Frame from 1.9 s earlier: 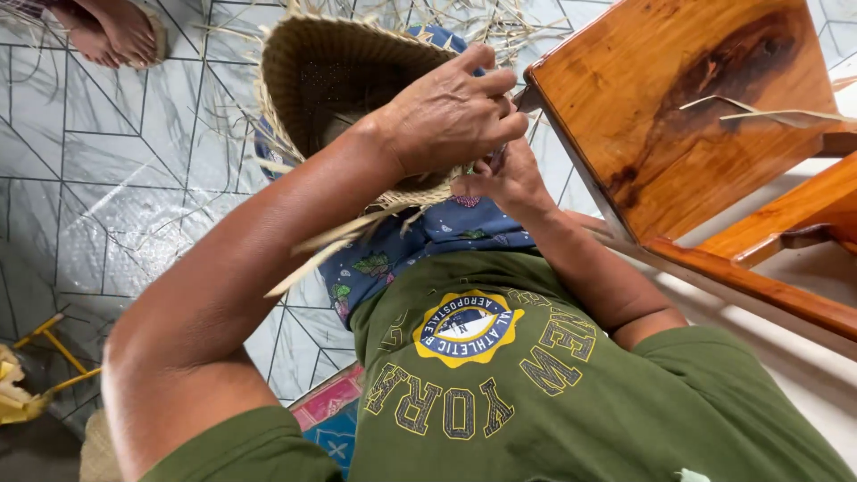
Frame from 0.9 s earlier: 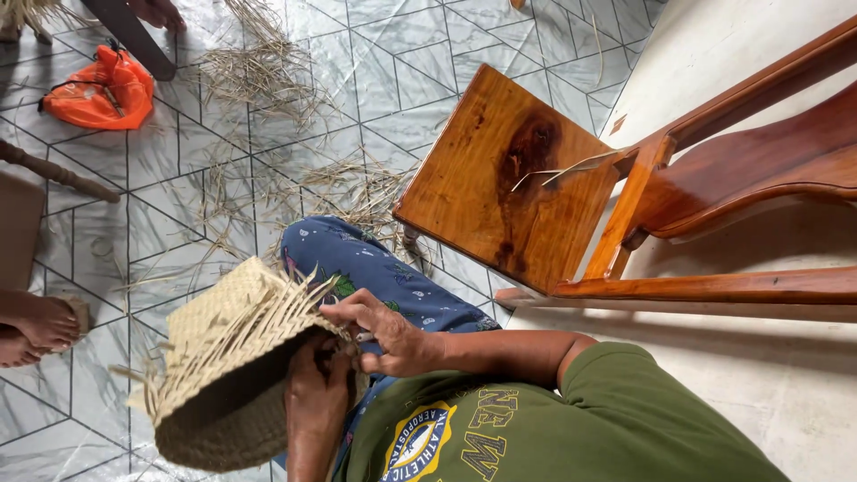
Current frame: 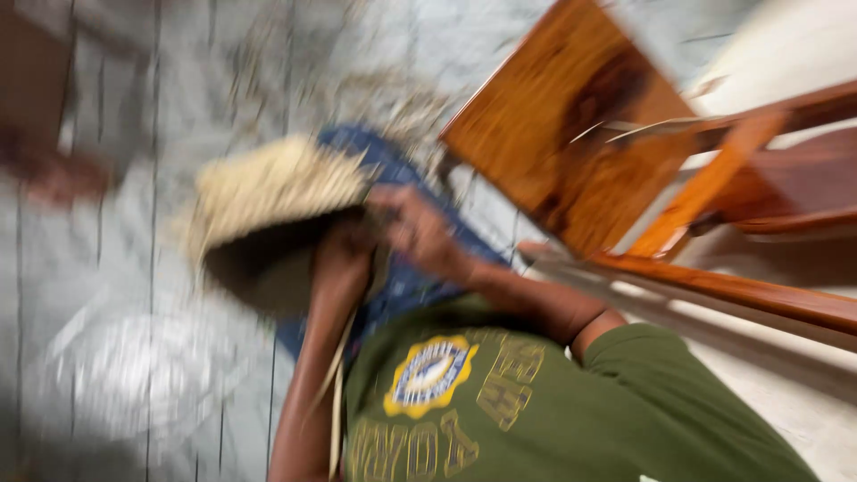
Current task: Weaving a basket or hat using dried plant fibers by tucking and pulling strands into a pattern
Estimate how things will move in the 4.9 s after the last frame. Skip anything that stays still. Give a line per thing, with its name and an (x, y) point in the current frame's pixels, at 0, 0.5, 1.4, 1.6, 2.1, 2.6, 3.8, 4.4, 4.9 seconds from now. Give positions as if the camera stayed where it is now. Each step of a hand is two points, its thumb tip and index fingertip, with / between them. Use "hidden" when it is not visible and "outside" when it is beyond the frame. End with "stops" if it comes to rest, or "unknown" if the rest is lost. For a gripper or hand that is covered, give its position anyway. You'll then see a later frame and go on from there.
woven straw basket: (281, 221) (274, 217) (259, 205) (232, 227) (186, 304) (165, 303) (259, 299) (251, 288) (254, 286)
thin metal weaving tool: (380, 234) (380, 214) (356, 175) (342, 177) (225, 163) (258, 190) (258, 345) (270, 341) (275, 338)
left hand: (367, 230)/(365, 229) (363, 229)/(360, 226) (222, 255)/(167, 228) (189, 318)/(136, 289) (163, 401)/(172, 396) (134, 370)/(126, 367) (232, 344)/(184, 333) (238, 342)/(197, 333) (220, 349)/(208, 339)
right hand: (383, 223)/(374, 192) (373, 213)/(355, 188) (350, 186)/(322, 158) (319, 176)/(295, 148) (219, 187)/(200, 178) (240, 242)/(221, 227) (291, 341)/(254, 334) (307, 335)/(273, 336) (320, 331)/(282, 336)

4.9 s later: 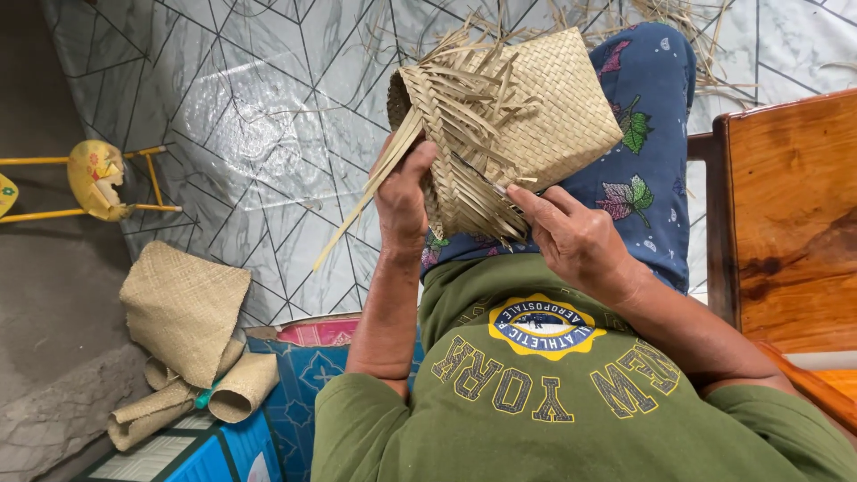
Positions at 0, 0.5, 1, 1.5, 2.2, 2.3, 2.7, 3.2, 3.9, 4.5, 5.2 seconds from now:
thin metal weaving tool: (497, 187) (499, 188) (501, 188) (500, 189) (543, 173) (533, 180) (512, 187) (507, 190) (499, 183) (503, 176) (498, 173)
left hand: (434, 157)/(425, 141) (441, 147)/(424, 132) (440, 146)/(425, 131) (437, 148)/(421, 131) (436, 148)/(420, 130) (438, 146)/(422, 128) (443, 150)/(429, 136) (447, 142)/(439, 146) (454, 145)/(436, 148) (461, 157)/(445, 148) (461, 153)/(444, 148)
right hand: (533, 213)/(508, 191) (538, 215)/(513, 192) (538, 214)/(514, 190) (539, 216)/(515, 191) (582, 205)/(562, 181) (573, 205)/(545, 181) (553, 213)/(528, 195) (554, 220)/(523, 194) (531, 209)/(504, 189) (534, 203)/(509, 180) (524, 201)/(506, 176)

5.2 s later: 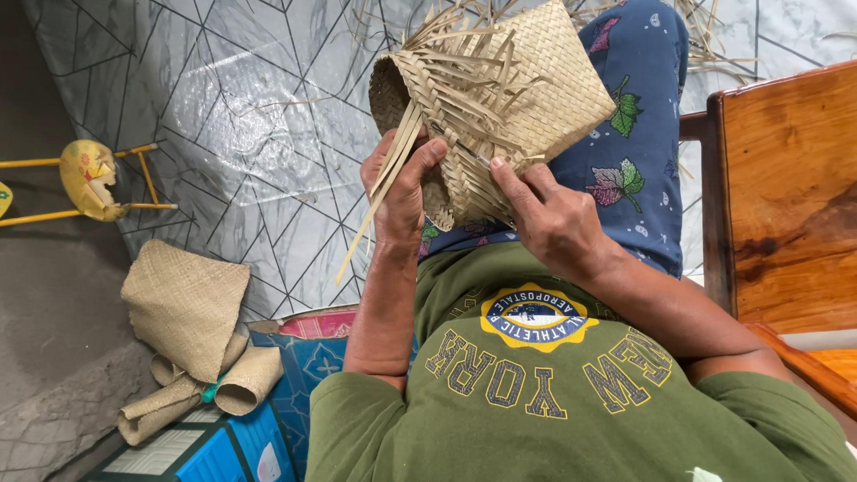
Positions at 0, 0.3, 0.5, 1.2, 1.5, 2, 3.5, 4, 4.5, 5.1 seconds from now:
thin metal weaving tool: (482, 161) (483, 165) (480, 157) (486, 156) (491, 163) (504, 167) (500, 160) (496, 162) (503, 164) (506, 161)
left hand: (445, 141)/(427, 136) (450, 143)/(430, 138) (444, 141)/(427, 137) (427, 133)/(412, 147) (444, 138)/(429, 151) (457, 154)/(452, 155) (457, 169)/(469, 166) (468, 205)/(460, 190) (450, 154)/(437, 149) (454, 155)/(442, 149)
right hand: (510, 189)/(490, 163) (514, 196)/(491, 166) (510, 181)/(488, 155) (522, 166)/(503, 159) (526, 167)/(507, 166) (533, 162)/(518, 163) (523, 167)/(510, 152) (519, 168)/(507, 156) (523, 166)/(513, 155) (526, 167)/(514, 154)

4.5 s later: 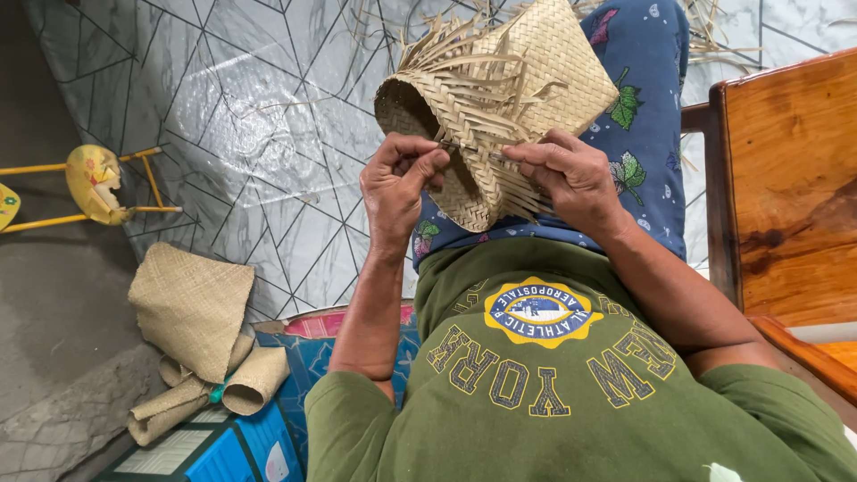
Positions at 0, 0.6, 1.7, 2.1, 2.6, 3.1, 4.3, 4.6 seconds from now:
woven straw basket: (491, 107) (493, 106) (503, 100) (508, 102) (512, 99) (514, 99) (508, 107) (497, 104)
thin metal weaving tool: (501, 159) (503, 157) (512, 156) (515, 158) (525, 160) (541, 163) (543, 173) (585, 174)
left hand: (447, 151)/(434, 146) (451, 152)/(439, 146) (476, 145)/(452, 127) (491, 142)/(463, 156) (487, 148)/(472, 155) (490, 154)/(479, 155) (482, 150)/(470, 163) (463, 139)/(453, 145)
right hand: (521, 161)/(510, 151) (523, 162)/(512, 149) (536, 166)/(525, 153) (541, 166)/(527, 158) (556, 169)/(537, 165) (576, 172)/(557, 163) (587, 179)/(566, 170) (613, 186)/(608, 167)

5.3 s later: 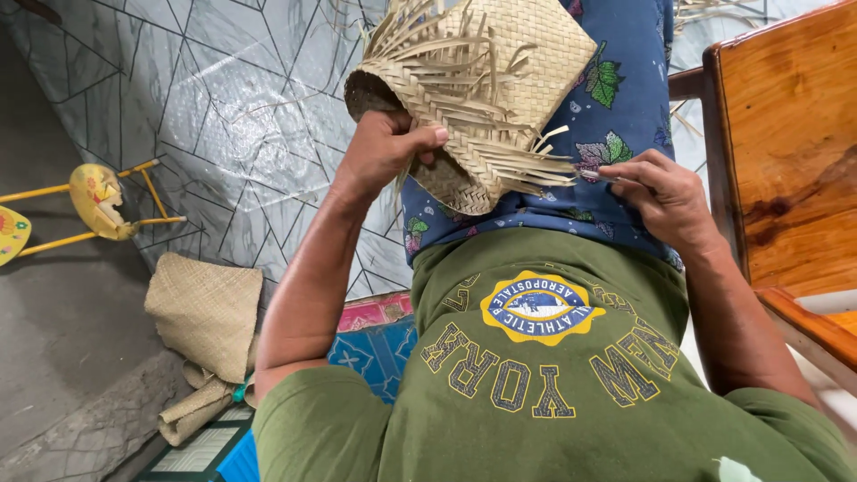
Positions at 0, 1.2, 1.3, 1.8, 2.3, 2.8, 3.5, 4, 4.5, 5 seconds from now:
woven straw basket: (469, 94) (431, 129) (441, 119) (467, 119) (467, 145) (466, 139) (469, 132) (452, 116) (435, 125) (445, 119)
thin metal weaving tool: (588, 167) (527, 200) (529, 199) (503, 236) (514, 234) (490, 264) (495, 194) (487, 192) (481, 186) (447, 199)
left hand: (446, 132)/(437, 152) (423, 174)/(362, 147) (422, 163)/(393, 134) (432, 172)/(414, 138) (430, 149)/(417, 108) (464, 143)/(432, 121) (425, 129)/(424, 105) (408, 135)/(403, 107) (406, 138)/(390, 112) (394, 142)/(379, 120)
right hand: (615, 186)/(604, 171) (532, 215)/(533, 203) (536, 210)/(535, 199) (518, 243)/(498, 224) (532, 238)/(511, 224) (529, 268)/(494, 257) (517, 221)/(492, 181) (509, 213)/(482, 176) (504, 204)/(479, 172) (468, 201)/(438, 182)

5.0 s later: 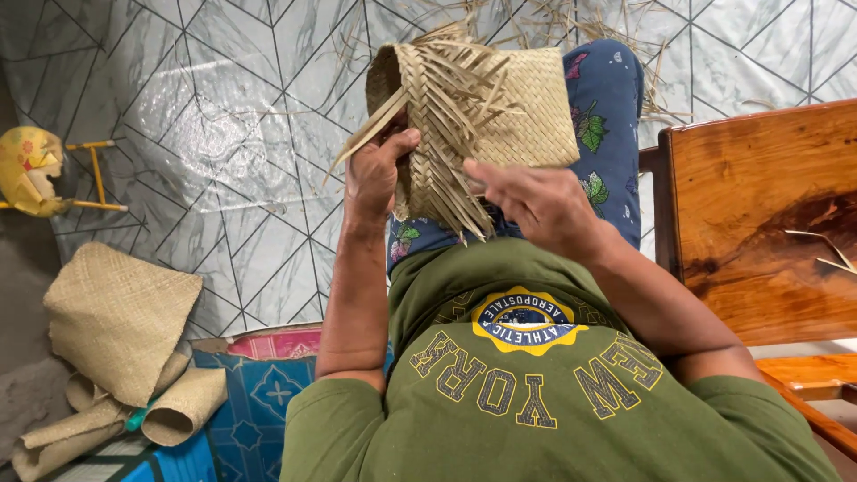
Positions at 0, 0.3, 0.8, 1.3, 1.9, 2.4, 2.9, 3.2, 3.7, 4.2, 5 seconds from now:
woven straw basket: (469, 127) (472, 127) (473, 119) (476, 120) (484, 120) (485, 130) (484, 126) (482, 123) (475, 108) stops
thin metal weaving tool: (474, 183) (475, 157) (486, 148) (493, 157) (494, 167) (487, 194) (479, 184) (481, 183) (480, 175) (486, 176) (494, 171)
left hand: (420, 138)/(410, 117) (416, 131)/(418, 106) (431, 110)/(433, 87) (437, 110)/(443, 83) (442, 112)/(443, 97) (457, 109)/(448, 124) (435, 105)/(439, 117) (450, 101)/(444, 114) (439, 119)/(432, 123) (445, 129)/(437, 124) (459, 140)/(446, 139)
right hand: (491, 190)/(470, 166) (493, 170)/(477, 140) (499, 165)/(483, 137) (508, 172)/(490, 149) (512, 178)/(496, 152) (504, 206)/(485, 176) (490, 196)/(477, 164) (489, 187)/(475, 162) (491, 183)/(479, 157) (496, 184)/(487, 163) (509, 178)/(486, 158)

